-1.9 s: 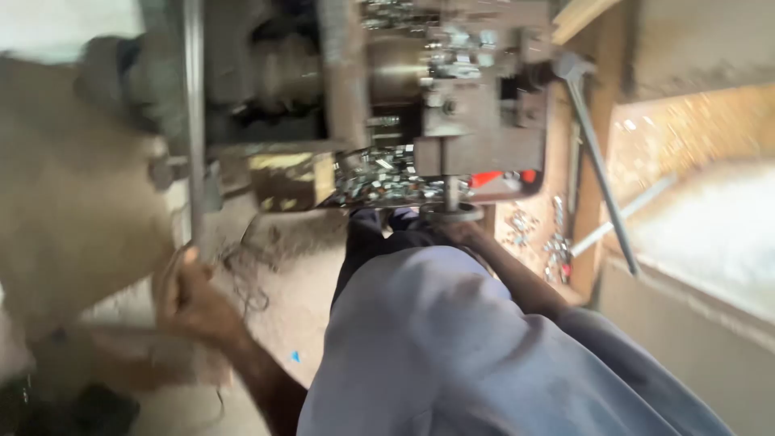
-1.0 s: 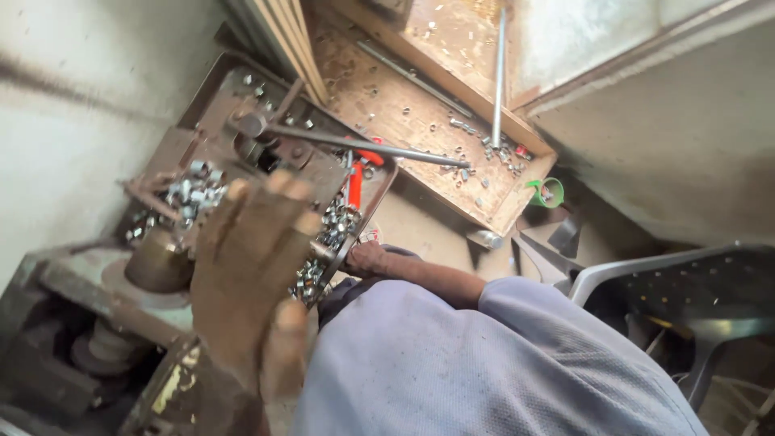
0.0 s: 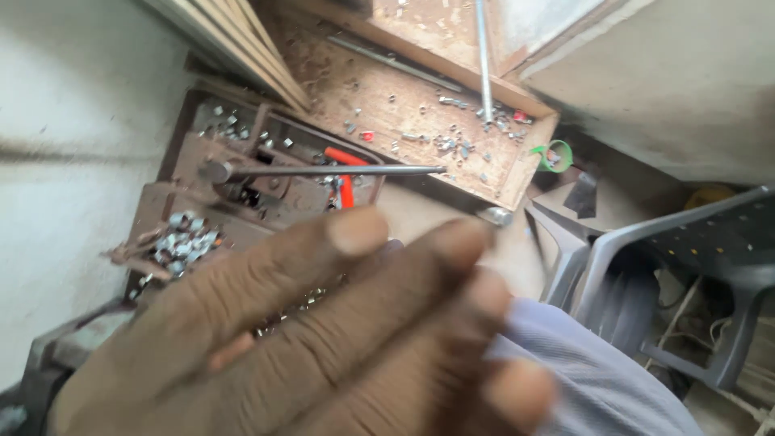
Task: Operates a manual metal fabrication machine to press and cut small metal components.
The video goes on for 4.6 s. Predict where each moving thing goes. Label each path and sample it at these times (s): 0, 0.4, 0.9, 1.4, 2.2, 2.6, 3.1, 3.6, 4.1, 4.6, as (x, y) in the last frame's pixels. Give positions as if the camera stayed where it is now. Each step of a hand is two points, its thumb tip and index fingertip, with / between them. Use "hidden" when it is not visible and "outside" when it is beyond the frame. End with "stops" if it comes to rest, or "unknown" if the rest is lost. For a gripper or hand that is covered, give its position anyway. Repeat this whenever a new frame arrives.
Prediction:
long steel lever with ball end: hidden (90, 289) (90, 289) (90, 289) (338, 124) (342, 117) (333, 113) stops
black handwheel: (374, 252) (400, 230) (487, 255) (487, 278) (488, 277) (492, 267) (492, 261) stops
right hand: (374, 261)/(380, 256) (401, 247)/(403, 242) (443, 249)/(446, 237) (454, 256)/(458, 244) (470, 270)/(474, 259) (472, 273)/(477, 263) (474, 274)/(479, 267) (477, 275)/(481, 270) (481, 280)/(484, 277) (465, 248)/(467, 250)

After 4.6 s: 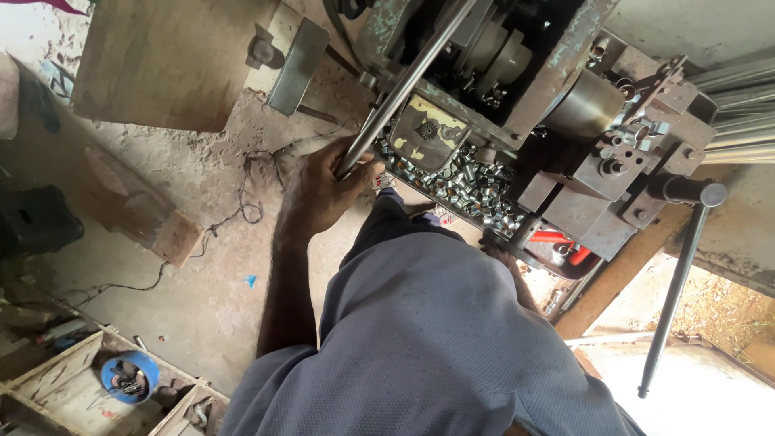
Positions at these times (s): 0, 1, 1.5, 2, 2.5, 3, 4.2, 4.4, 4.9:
long steel lever with ball end: (406, 85) (397, 93) (387, 96) (386, 98) (387, 98) (389, 100) (373, 93) (391, 85) (399, 67)
black handwheel: (509, 249) (508, 250) (506, 248) (505, 250) (507, 249) (507, 249) (502, 241) (508, 242) (528, 243)
left hand: (382, 168)/(369, 155) (379, 163)/(369, 152) (371, 163)/(364, 145) (371, 162)/(361, 144) (373, 159)/(363, 145) (375, 158)/(365, 146) (358, 153)/(352, 133) (372, 151)/(366, 131) (375, 152)/(367, 140)
right hand: (484, 239)/(483, 241) (483, 232)/(479, 242) (481, 233)/(478, 241) (474, 240)/(475, 243) (476, 262)/(479, 260) (471, 267)/(474, 260) (464, 246)/(466, 234) (468, 245)/(470, 236) (496, 268)/(496, 265)

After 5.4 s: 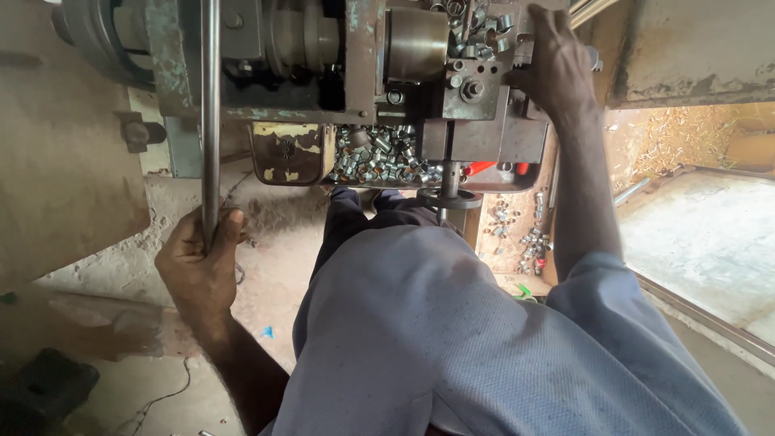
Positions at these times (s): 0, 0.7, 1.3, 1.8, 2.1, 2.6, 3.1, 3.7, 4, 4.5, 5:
long steel lever with ball end: (211, 119) (207, 127) (201, 123) (200, 118) (200, 124) (202, 129) (201, 135) (204, 146) (206, 151) (203, 144) (207, 138)
pile of small cut metal rings: (484, 33) (462, 38) (463, 43) hidden hidden hidden hidden hidden hidden hidden hidden
left hand: (238, 214)/(224, 205) (235, 214)/(224, 212) (229, 218)/(216, 213) (225, 219)/(213, 214) (225, 220)/(213, 213) (226, 221)/(214, 213) (224, 219)/(211, 216) (228, 222)/(217, 216) (231, 225)/(218, 217) (226, 224)/(220, 221) (224, 232)/(222, 231)
right hand: (510, 74)/(533, 13) (464, 58)/(468, 20) (470, 38)/(468, 28) (465, 35)/(453, 27) (455, 31)/(448, 24) (459, 27)/(458, 36) (467, 26)/(462, 29) (516, 110)/(526, 105) (389, 180)/(388, 167) (379, 131)/(376, 112) (351, 120)/(350, 116)

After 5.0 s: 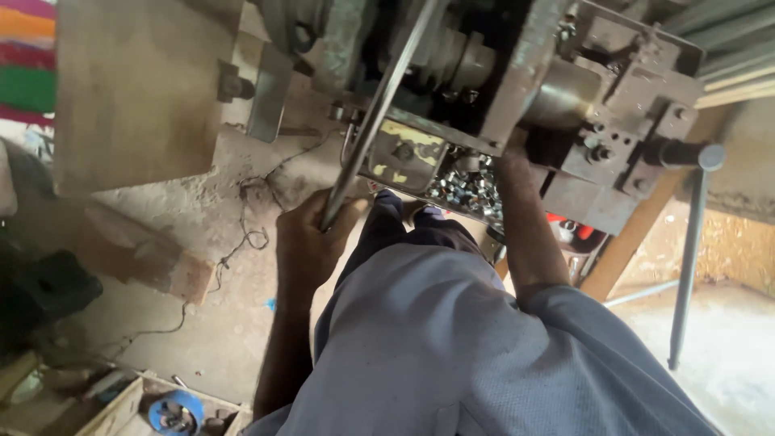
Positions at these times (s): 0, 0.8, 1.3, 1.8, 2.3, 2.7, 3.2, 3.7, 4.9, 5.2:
long steel lever with ball end: (378, 111) (372, 118) (254, 100) (241, 106) (244, 86) (236, 100) (256, 77) (289, 69) (292, 47) (292, 47)
black handwheel: hidden hidden (461, 211) (482, 208) (498, 197) (503, 204) (523, 208) (543, 221) (511, 241) (507, 244)
left hand: (358, 203)/(351, 199) (346, 201)/(339, 189) (243, 188)/(223, 166) (121, 213)/(159, 197) (152, 246)/(146, 222) (125, 270)/(148, 250) (139, 246)/(162, 225) (155, 221)/(179, 215) (141, 204)/(155, 170) (137, 193)/(155, 167)
right hand: (463, 132)/(462, 127) (475, 154)/(477, 147) (445, 231)/(433, 242) (473, 236)/(471, 221) (462, 208)/(465, 198) (459, 209)/(463, 205) (530, 234)/(519, 232) (544, 235)/(516, 248) (572, 254)/(546, 253) (563, 254)/(524, 245)

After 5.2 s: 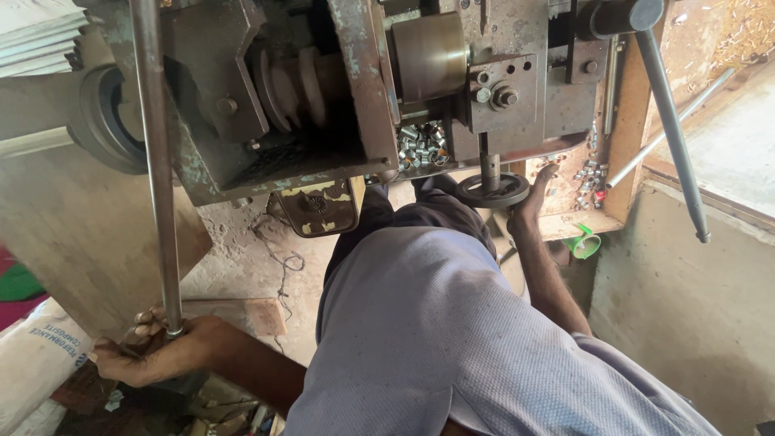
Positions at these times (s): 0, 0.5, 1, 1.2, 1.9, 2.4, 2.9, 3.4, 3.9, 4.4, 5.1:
left hand: (101, 365)/(110, 332) (140, 324)/(96, 346) (141, 330)/(102, 340) (157, 311)/(114, 354) (106, 358)/(103, 328) (103, 359)/(106, 322) (139, 312)/(98, 334) (140, 305)/(99, 334) (146, 309)/(100, 342) (136, 308)/(92, 339) (111, 351)/(103, 325)
right hand: (556, 171)/(520, 174) (461, 199)/(457, 207) (465, 201)/(462, 195) (489, 191)/(479, 192) (477, 207)/(466, 213) (556, 175)/(511, 192) (553, 169)/(509, 184) (490, 195)/(477, 207) (467, 206)/(462, 208) (476, 211)/(467, 213) (550, 174)/(521, 174)

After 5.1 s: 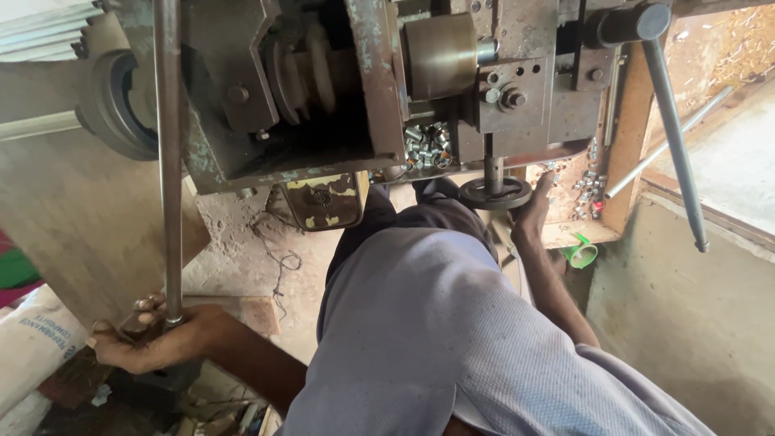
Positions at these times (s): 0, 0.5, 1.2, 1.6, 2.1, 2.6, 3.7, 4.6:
left hand: (111, 348)/(104, 322) (105, 357)/(116, 323) (150, 311)/(99, 338) (162, 308)/(114, 348) (129, 334)/(92, 332) (98, 356)/(103, 320) (137, 312)/(94, 332) (137, 303)/(92, 338)
right hand: (551, 179)/(522, 178) (546, 173)/(504, 182) (513, 205)/(497, 211) (489, 191)/(478, 191) (489, 200)/(486, 189) (553, 181)/(509, 189) (468, 197)/(469, 208) (499, 208)/(488, 213)

